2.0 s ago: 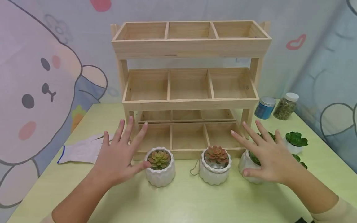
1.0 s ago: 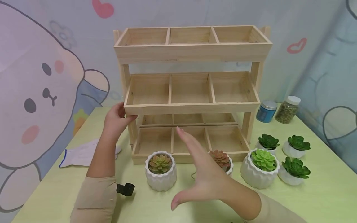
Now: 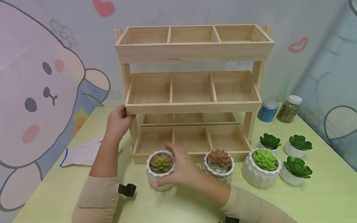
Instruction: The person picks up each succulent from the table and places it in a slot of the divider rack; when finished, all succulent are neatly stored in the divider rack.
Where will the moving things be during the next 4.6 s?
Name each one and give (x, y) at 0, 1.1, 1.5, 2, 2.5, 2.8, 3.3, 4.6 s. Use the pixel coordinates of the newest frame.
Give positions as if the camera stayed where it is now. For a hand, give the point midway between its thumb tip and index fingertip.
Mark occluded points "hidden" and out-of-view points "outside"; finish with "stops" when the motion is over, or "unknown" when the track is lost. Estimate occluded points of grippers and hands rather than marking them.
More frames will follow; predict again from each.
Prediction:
olive-green succulent in white ribbed pot: (161, 170) (161, 169) (158, 163) (150, 142) (149, 134) (151, 135) (153, 136) (153, 138)
right hand: (160, 160) (159, 160) (155, 154) (148, 133) (147, 126) (150, 126) (152, 127) (156, 127)

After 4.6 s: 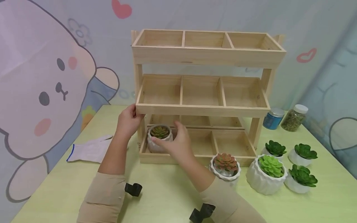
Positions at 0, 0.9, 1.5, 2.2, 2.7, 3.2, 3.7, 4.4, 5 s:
reddish succulent in white ribbed pot: (225, 170) (225, 170) (223, 172) (223, 172) (223, 172) (218, 163) (204, 147) (198, 136) (197, 137)
right hand: (164, 128) (217, 157) (222, 163) (219, 165) (218, 164) (213, 155) (201, 142) (194, 131) (194, 132)

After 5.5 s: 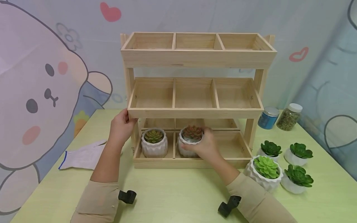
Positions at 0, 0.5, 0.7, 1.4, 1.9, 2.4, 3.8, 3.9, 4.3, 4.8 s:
lime-green succulent in white ribbed pot: (264, 173) (264, 173) (264, 173) (264, 173) (264, 173) (264, 173) (263, 175) (263, 174) (261, 166) (250, 144)
right hand: (188, 136) (187, 136) (187, 136) (194, 134) (218, 148) (249, 155) (256, 164) (256, 164) (255, 155) (244, 136)

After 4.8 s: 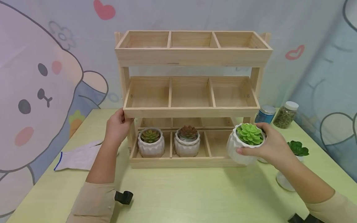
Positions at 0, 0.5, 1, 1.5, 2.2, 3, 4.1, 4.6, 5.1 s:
lime-green succulent in white ribbed pot: (246, 143) (232, 135) (228, 138) (224, 139) (223, 140) (226, 140) stops
dark green succulent in small white pot: (286, 181) (286, 181) (286, 181) (286, 181) (286, 181) (286, 181) (286, 181) (297, 179) (299, 179)
right hand: (241, 135) (228, 129) (224, 131) (220, 133) (220, 133) (233, 130) (290, 158) (285, 169) (282, 171)

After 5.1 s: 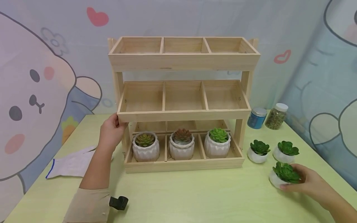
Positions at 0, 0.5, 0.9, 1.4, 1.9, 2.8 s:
dark green succulent in small white pot: (284, 176) (273, 165) (242, 169) (208, 165) (178, 144) (145, 96)
right hand: (275, 171) (265, 161) (237, 164) (205, 163) (176, 145) (146, 100)

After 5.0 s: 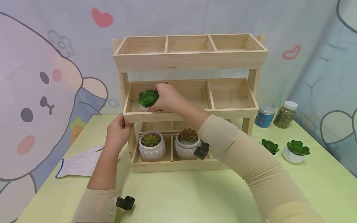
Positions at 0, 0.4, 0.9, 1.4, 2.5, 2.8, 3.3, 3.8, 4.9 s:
dark green succulent in small white pot: (269, 148) (269, 148) hidden hidden (267, 151) (267, 151) (268, 151) (273, 142) (208, 118)
right hand: (151, 103) (154, 103) (174, 109) (226, 135) (263, 148) (261, 148) (260, 148) (264, 140) (205, 120)

